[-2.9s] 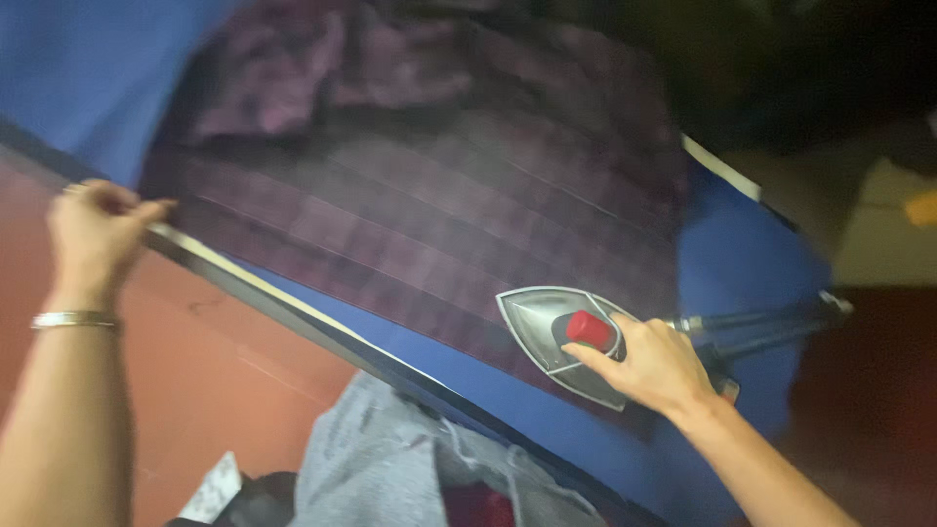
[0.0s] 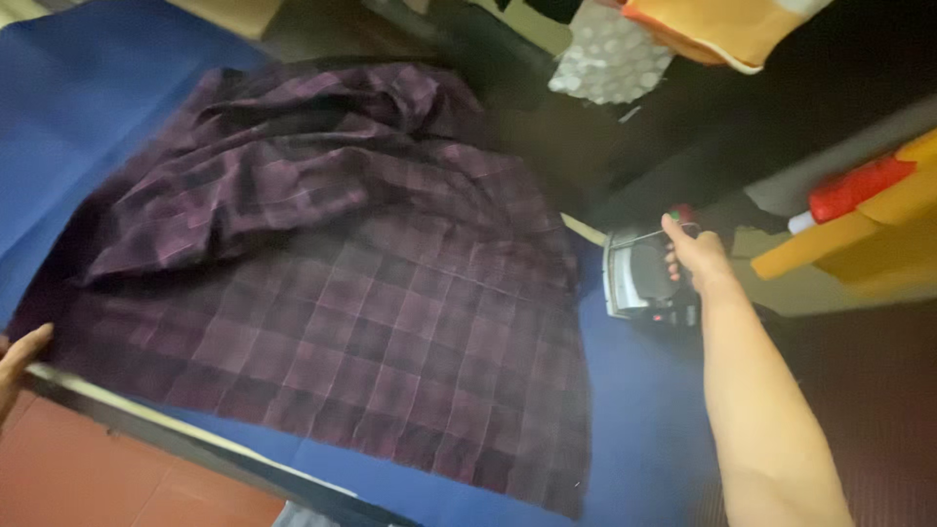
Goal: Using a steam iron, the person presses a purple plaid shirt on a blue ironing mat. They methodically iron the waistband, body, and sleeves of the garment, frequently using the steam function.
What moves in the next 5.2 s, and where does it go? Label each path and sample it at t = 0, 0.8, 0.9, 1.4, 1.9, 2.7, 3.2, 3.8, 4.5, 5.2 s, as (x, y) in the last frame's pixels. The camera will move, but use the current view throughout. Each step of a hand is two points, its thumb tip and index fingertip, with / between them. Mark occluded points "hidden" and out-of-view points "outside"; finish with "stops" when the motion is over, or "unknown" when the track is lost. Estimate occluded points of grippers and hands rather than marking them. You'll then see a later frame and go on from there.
purple plaid shirt: (344, 278) (354, 268) (353, 262) (289, 325) (301, 313) (276, 316) (320, 307) (468, 327) (355, 292) (309, 284)
steam iron with red knob: (654, 274) (596, 239) stops
left hand: (48, 323)/(29, 341) (90, 272)/(73, 269) (95, 266)/(86, 273) (28, 298)/(12, 298) (74, 292)/(50, 265) (35, 250)/(4, 270) (347, 276)/(350, 262) (323, 254)/(320, 252) (3, 186)/(25, 206) (162, 195)/(100, 106)
right hand: (662, 215)/(668, 249) (589, 467)/(601, 474) (593, 467)/(602, 475) (479, 381)/(471, 405) (528, 263)/(528, 269) (545, 219)/(552, 217) (430, 301)/(407, 280) (743, 432)/(744, 336) (710, 257)/(704, 175) unknown

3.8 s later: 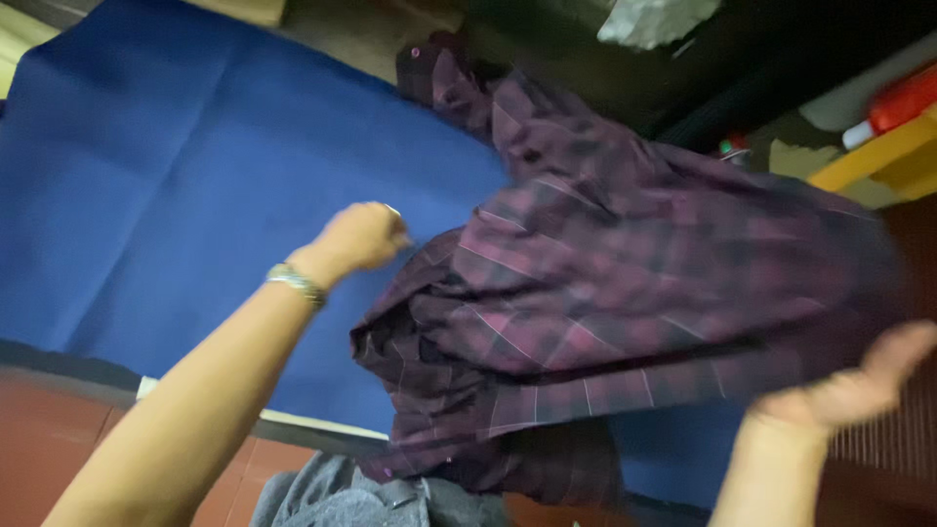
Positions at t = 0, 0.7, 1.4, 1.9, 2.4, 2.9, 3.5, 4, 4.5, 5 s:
purple plaid shirt: (586, 285) (529, 266) (416, 273) (377, 275) (390, 274) (398, 254) (409, 269) (390, 258) (412, 253) (412, 261)
left hand: (404, 244)/(397, 242) (145, 227)/(155, 244) (338, 206)/(268, 130) (101, 156)/(65, 123) (281, 206)/(270, 198) (295, 319)/(297, 303) (233, 301)/(206, 304) (253, 217)/(249, 203) (258, 151)/(240, 115) (222, 346)/(216, 324)
right hand: (921, 325)/(885, 243) (910, 171)/(873, 96) unknown

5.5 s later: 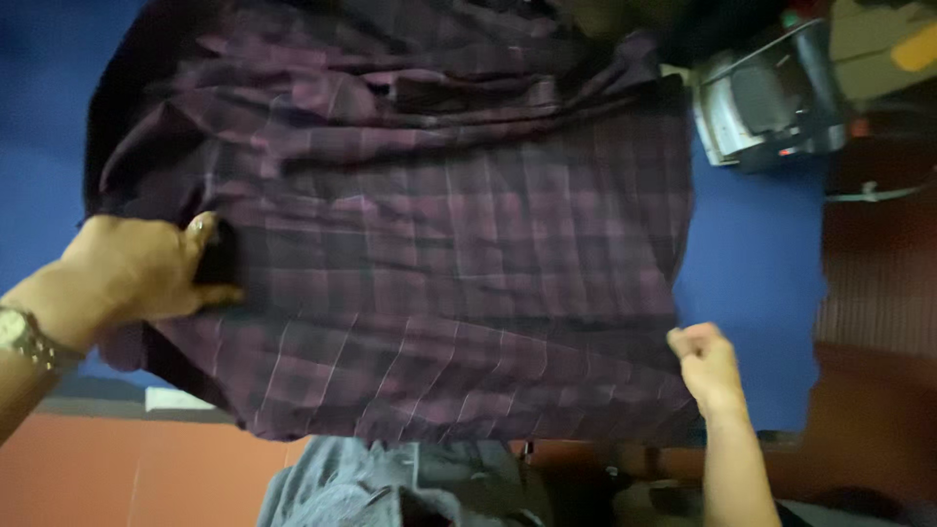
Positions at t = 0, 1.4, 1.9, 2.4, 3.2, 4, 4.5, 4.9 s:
purple plaid shirt: (403, 220) (406, 212) (401, 217) (394, 208) (391, 197) (391, 200) (420, 199) (403, 204)
left hand: (237, 296)/(208, 219) (262, 331)/(228, 332) (254, 319)/(293, 303) (236, 338)/(255, 324) (286, 192)/(280, 138) (223, 176)/(209, 136) (148, 247)/(150, 191) (207, 267)/(207, 194)
right hand: (674, 333)/(678, 343) (669, 345)/(676, 361) (666, 336)/(670, 349) (665, 351)/(671, 367) (659, 116)/(656, 105) (679, 103)/(693, 80) (610, 235)/(639, 199) (605, 237)/(635, 200)

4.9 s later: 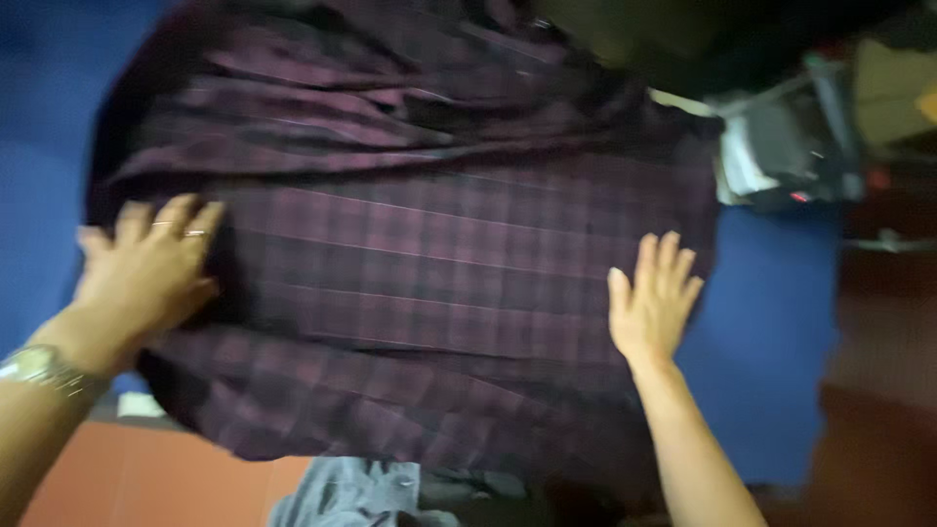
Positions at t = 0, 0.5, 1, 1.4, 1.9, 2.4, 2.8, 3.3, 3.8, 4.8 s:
purple plaid shirt: (410, 242) (427, 233) (427, 233) (427, 233) (467, 202) (478, 232) (470, 229) (424, 245) (417, 254) (414, 242)
steam iron with red knob: (786, 146) (786, 146) (747, 135) (778, 262) (661, 369) (673, 353) (692, 243) (729, 325) (700, 341) (490, 335)
left hand: (210, 281)/(215, 207) (433, 400)/(446, 368) (469, 400)/(475, 368) (492, 306)/(500, 288) (661, 166)/(656, 168) (665, 155)/(675, 146) (681, 142)/(705, 107) (352, 300)/(349, 272) (378, 356)/(374, 337) (346, 356)/(334, 361)
right hand: (617, 275)/(652, 240) (870, 177)/(925, 147) (768, 46)/(754, 91) (837, 215)/(794, 267) (685, 342)/(670, 382) (703, 326)/(684, 374) (720, 186)/(721, 237) (740, 281)/(761, 344) (703, 358)/(719, 350) (450, 375)/(501, 347)

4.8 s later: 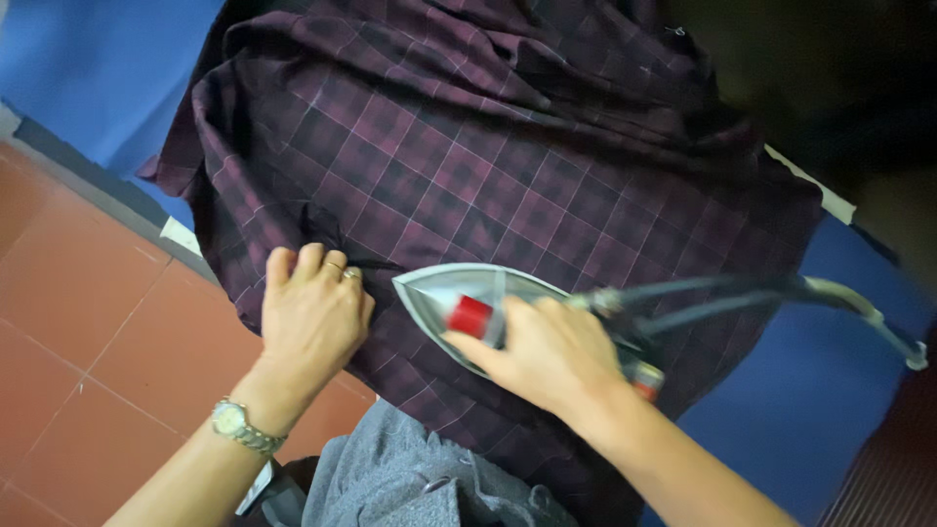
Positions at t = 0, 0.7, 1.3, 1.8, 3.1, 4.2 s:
purple plaid shirt: (468, 212) (443, 243) (469, 215) (518, 211) (529, 242) (519, 244)
steam iron with red knob: (505, 325) (720, 455) (656, 358) (497, 294) (470, 304) (567, 306)
left hand: (362, 291)/(349, 291) (324, 260)/(311, 285) (320, 241)/(337, 172) (320, 175)/(283, 122) unknown
right hand: (452, 343)/(511, 342) (714, 471)/(740, 466) (651, 367)/(674, 369) (463, 303)/(518, 310) (419, 328)/(460, 311) (524, 294)/(539, 288)

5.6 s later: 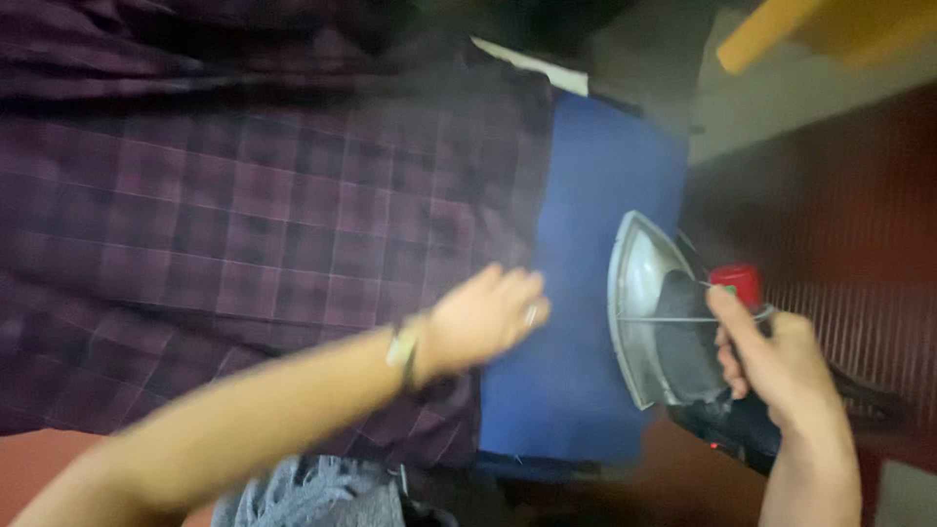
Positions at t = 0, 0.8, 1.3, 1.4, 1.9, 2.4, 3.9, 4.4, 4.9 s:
purple plaid shirt: (256, 212) (228, 175) (159, 186) (159, 186) (159, 186) (156, 130) (250, 164) (250, 164) (234, 171)
steam iron with red knob: (688, 325) (455, 231) (511, 192) (515, 192) (396, 195) (202, 155) (530, 201) (634, 190) (621, 150)
left hand: (519, 319)/(532, 313) (468, 424)/(470, 402) (395, 307)/(390, 301) (338, 251)/(323, 220) (148, 191)/(112, 137) (34, 180)/(18, 126) unknown
right hand: (712, 292)/(721, 347) (429, 228)/(481, 242) (504, 176)/(557, 188) (512, 184)/(551, 201) (406, 210)/(458, 218) (195, 163)/(276, 176) (534, 155)/(571, 204) (681, 122)/(676, 184) (584, 292)/(598, 305)

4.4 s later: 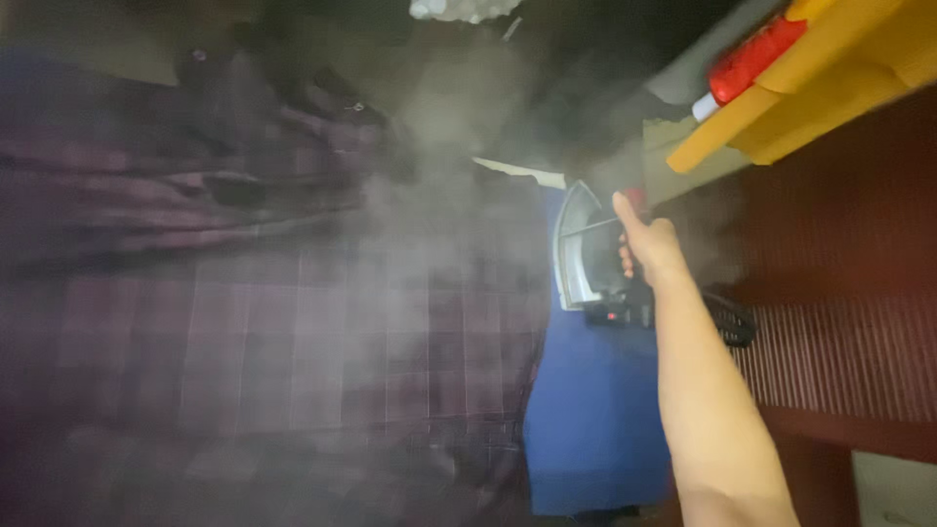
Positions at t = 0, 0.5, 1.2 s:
purple plaid shirt: (263, 300) (248, 311) (265, 334)
right hand: (616, 199)/(621, 242) (588, 342)/(596, 349) (566, 482)/(568, 486)

